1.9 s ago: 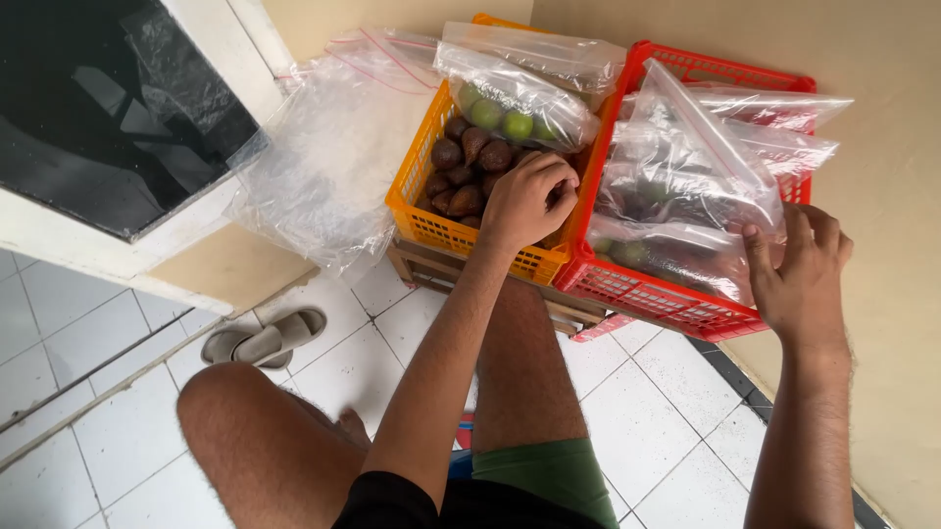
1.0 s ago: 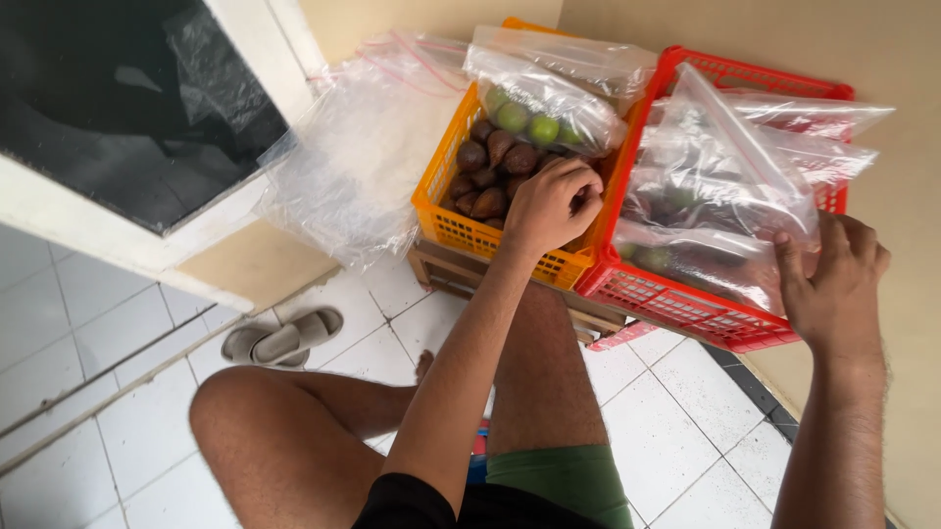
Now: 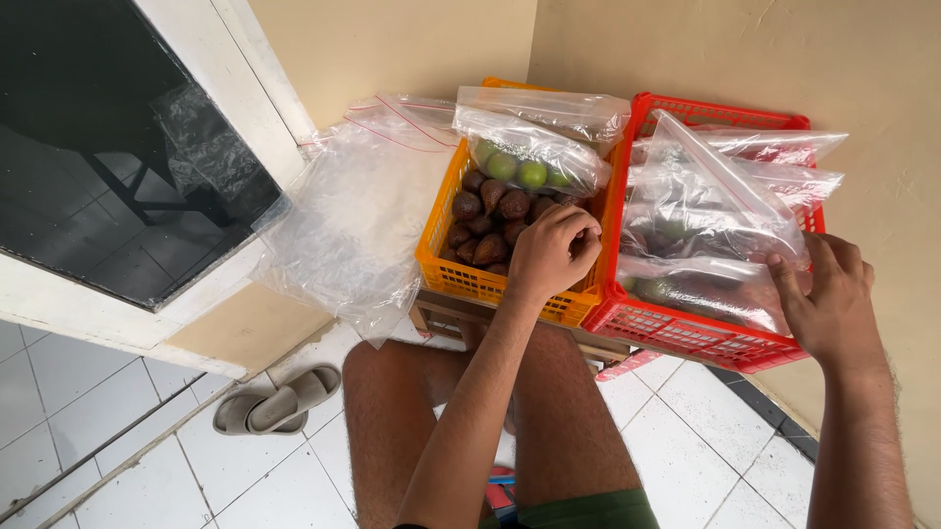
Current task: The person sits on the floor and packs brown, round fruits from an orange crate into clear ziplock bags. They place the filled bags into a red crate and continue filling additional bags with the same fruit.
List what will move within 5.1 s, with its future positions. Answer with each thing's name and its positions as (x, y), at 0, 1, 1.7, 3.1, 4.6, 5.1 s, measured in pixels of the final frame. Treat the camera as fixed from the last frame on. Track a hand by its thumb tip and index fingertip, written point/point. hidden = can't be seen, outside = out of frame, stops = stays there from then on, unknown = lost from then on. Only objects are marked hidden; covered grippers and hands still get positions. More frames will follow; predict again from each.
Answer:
clear ziplock bag with red seal: (365, 209) (365, 209) (365, 209) (472, 158) (483, 163) (485, 162)
left hand: (591, 237)/(591, 239) (549, 210)/(556, 204) (351, 175)/(358, 170) (535, 263)/(527, 225) (505, 231)/(516, 237) (510, 233)/(513, 228)

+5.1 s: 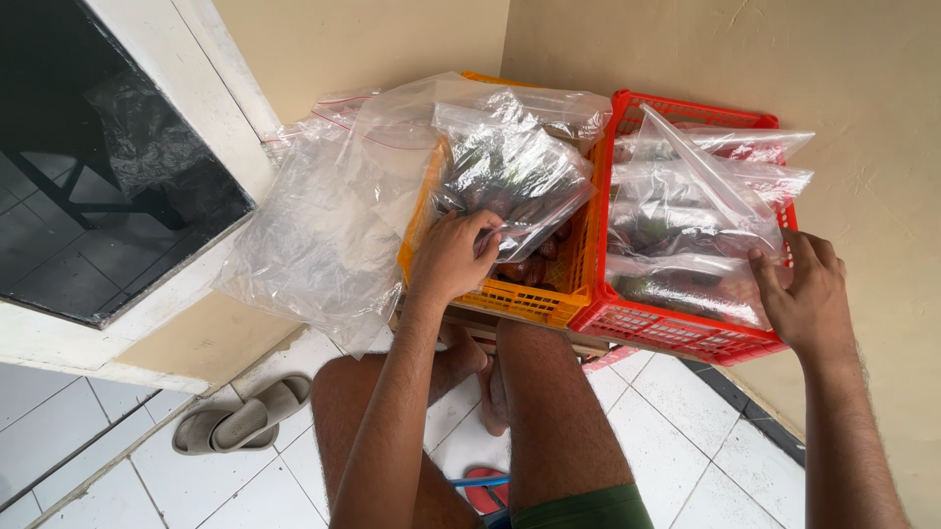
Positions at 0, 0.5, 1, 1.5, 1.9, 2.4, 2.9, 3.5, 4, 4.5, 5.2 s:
clear ziplock bag with red seal: (468, 162) (466, 165) (459, 161) (465, 161) (461, 154) (463, 155) (464, 152) (467, 155) (452, 161) (428, 215) (435, 197)
left hand: (496, 236)/(499, 231) (482, 218)/(481, 218) (474, 204)/(473, 205) (486, 208)/(482, 207) (492, 211)/(490, 209) (489, 216)/(489, 210) (490, 218)/(488, 213) (490, 217)/(492, 212) (408, 193)/(404, 181) (383, 280)/(372, 261) (378, 258)/(392, 234)
right hand: (758, 256)/(781, 231) (577, 205)/(572, 183) (510, 196)/(509, 186) (513, 200)/(514, 193) (506, 206)/(506, 205) (514, 209)/(514, 205) (512, 212)/(516, 208) (519, 200)/(520, 194) (527, 166)/(522, 165) (509, 217)/(503, 212) (513, 194)/(501, 148)

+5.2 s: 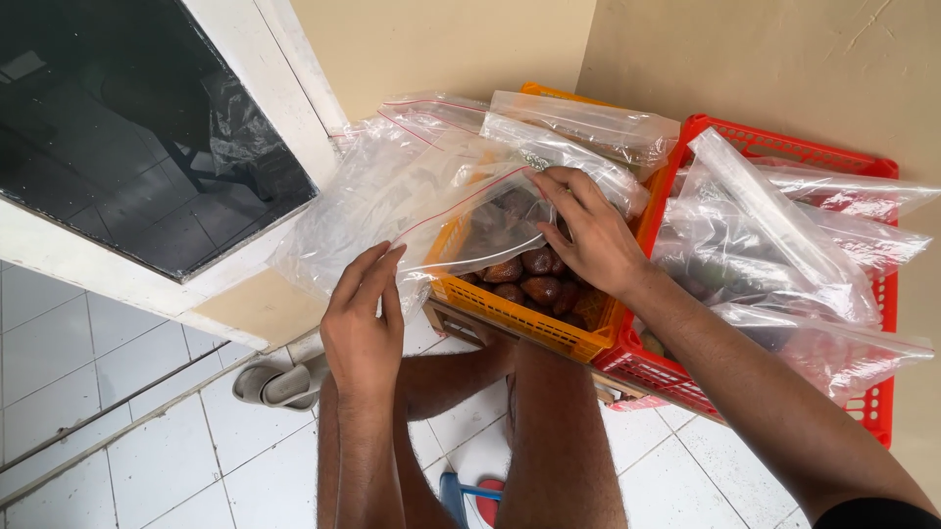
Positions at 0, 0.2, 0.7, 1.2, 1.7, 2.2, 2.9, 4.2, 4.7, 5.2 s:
clear ziplock bag with red seal: (456, 217) (449, 213) (456, 230) (437, 247) (438, 271) (456, 246) (513, 82) (521, 151) stops
left hand: (387, 272)/(402, 251) (392, 270)/(383, 231) (397, 267)/(389, 250) (311, 277)/(308, 253) (334, 264)/(353, 291) (402, 287)/(391, 272) (453, 208)/(456, 178) (456, 220)/(442, 193) (458, 220)/(443, 195) (453, 213)/(443, 191)
right hand: (542, 222)/(531, 175) (537, 222)/(523, 174) (535, 220)/(546, 153) (561, 207)/(530, 175) (520, 243)/(519, 253) (522, 244)/(530, 213) (643, 147)/(644, 115) (593, 168)/(594, 153) (597, 170)/(593, 153) (613, 189)/(605, 147)

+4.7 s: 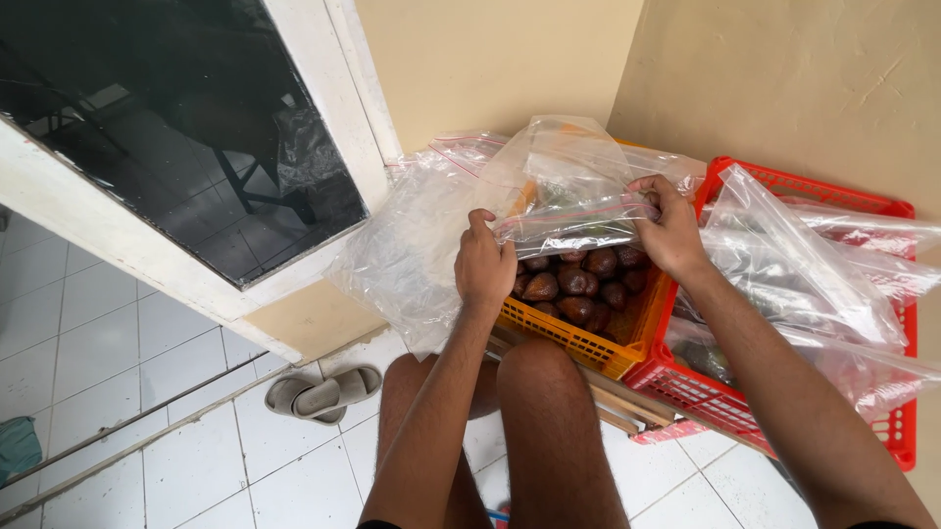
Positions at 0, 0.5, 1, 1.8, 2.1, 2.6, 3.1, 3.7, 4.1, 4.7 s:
clear ziplock bag with red seal: (559, 187) (560, 189) (567, 196) (558, 198) (556, 214) (551, 320) (558, 353) (541, 369) (542, 369) (537, 395)
left hand: (504, 245)/(491, 223) (500, 239)/(492, 219) (501, 244)/(496, 211) (498, 238)/(489, 214) (488, 267)/(477, 239) (470, 354)/(463, 340) (447, 362)/(454, 341) (448, 353)/(470, 355) (442, 367)/(452, 359) (438, 380)/(457, 366)
right hand: (629, 206)/(626, 191) (643, 223)/(637, 186) (633, 222)/(630, 191) (624, 220)/(618, 192) (609, 233)/(628, 208) (640, 367)/(624, 347) (692, 387)/(687, 373) (643, 376)/(629, 375) (634, 391)/(623, 378) (640, 395)/(630, 385)

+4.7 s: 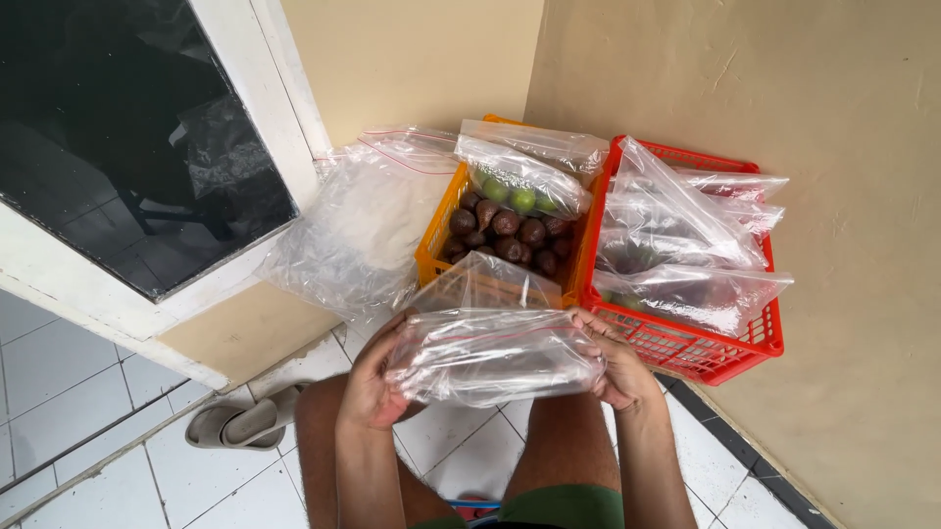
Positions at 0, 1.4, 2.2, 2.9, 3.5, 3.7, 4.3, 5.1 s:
clear ziplock bag with red seal: (493, 335) (509, 336) (498, 311) (519, 342) (517, 330) (512, 348) (513, 334) (495, 341)
left hand: (400, 328)/(417, 315) (448, 367)/(461, 363) (450, 353)/(424, 329) (417, 361)/(406, 361) (416, 330)/(382, 337) (388, 354)/(388, 349) (404, 335)/(396, 352) (442, 349)/(435, 303)
right hand: (581, 325)/(571, 320) (585, 307)/(583, 300) (558, 339)/(567, 315) (606, 320)/(655, 318) (611, 306)/(615, 292) (604, 305)/(604, 291) (607, 309)/(644, 310) (573, 327)/(563, 309)

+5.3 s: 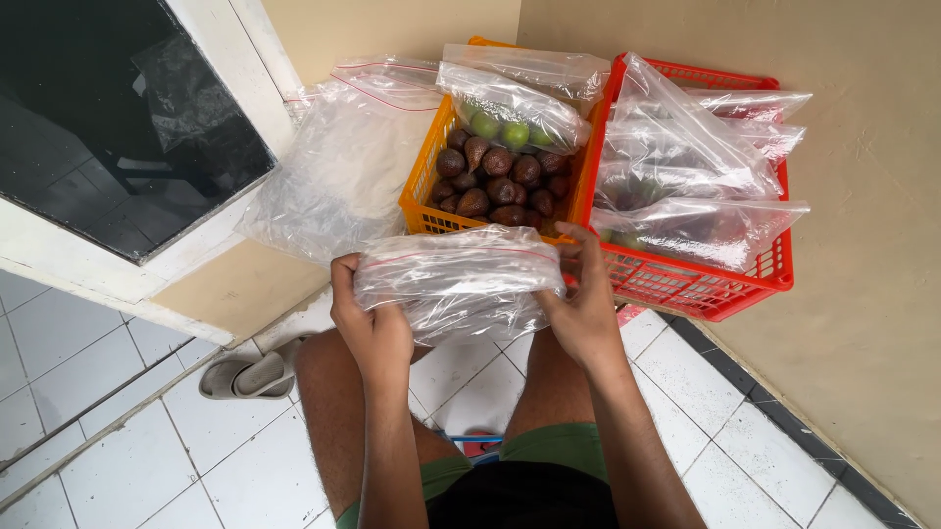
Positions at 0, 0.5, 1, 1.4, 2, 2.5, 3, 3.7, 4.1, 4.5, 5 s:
clear ziplock bag with red seal: (460, 282) (477, 274) (474, 283) (484, 319) (503, 275) (500, 251) (517, 105) (508, 92) (507, 98) (506, 108) (513, 138)
left hand: (374, 283)/(376, 268) (399, 283)/(367, 261) (386, 273)/(350, 287) (380, 329)/(363, 343) (411, 294)/(370, 294) (450, 292)/(440, 238) (459, 107)/(460, 56) (463, 105)/(472, 101) (461, 98)/(467, 97) (463, 106)/(467, 96) (466, 123)/(477, 109)
right hand: (532, 285)/(557, 231) (560, 264)/(566, 217) (549, 273)/(559, 214) (591, 257)/(613, 237) (600, 266)/(622, 275) (540, 285)/(557, 205) (567, 112)/(564, 77) (565, 52)/(563, 51) (508, 153)/(511, 157) (504, 218)/(497, 190) (511, 128)/(483, 104)

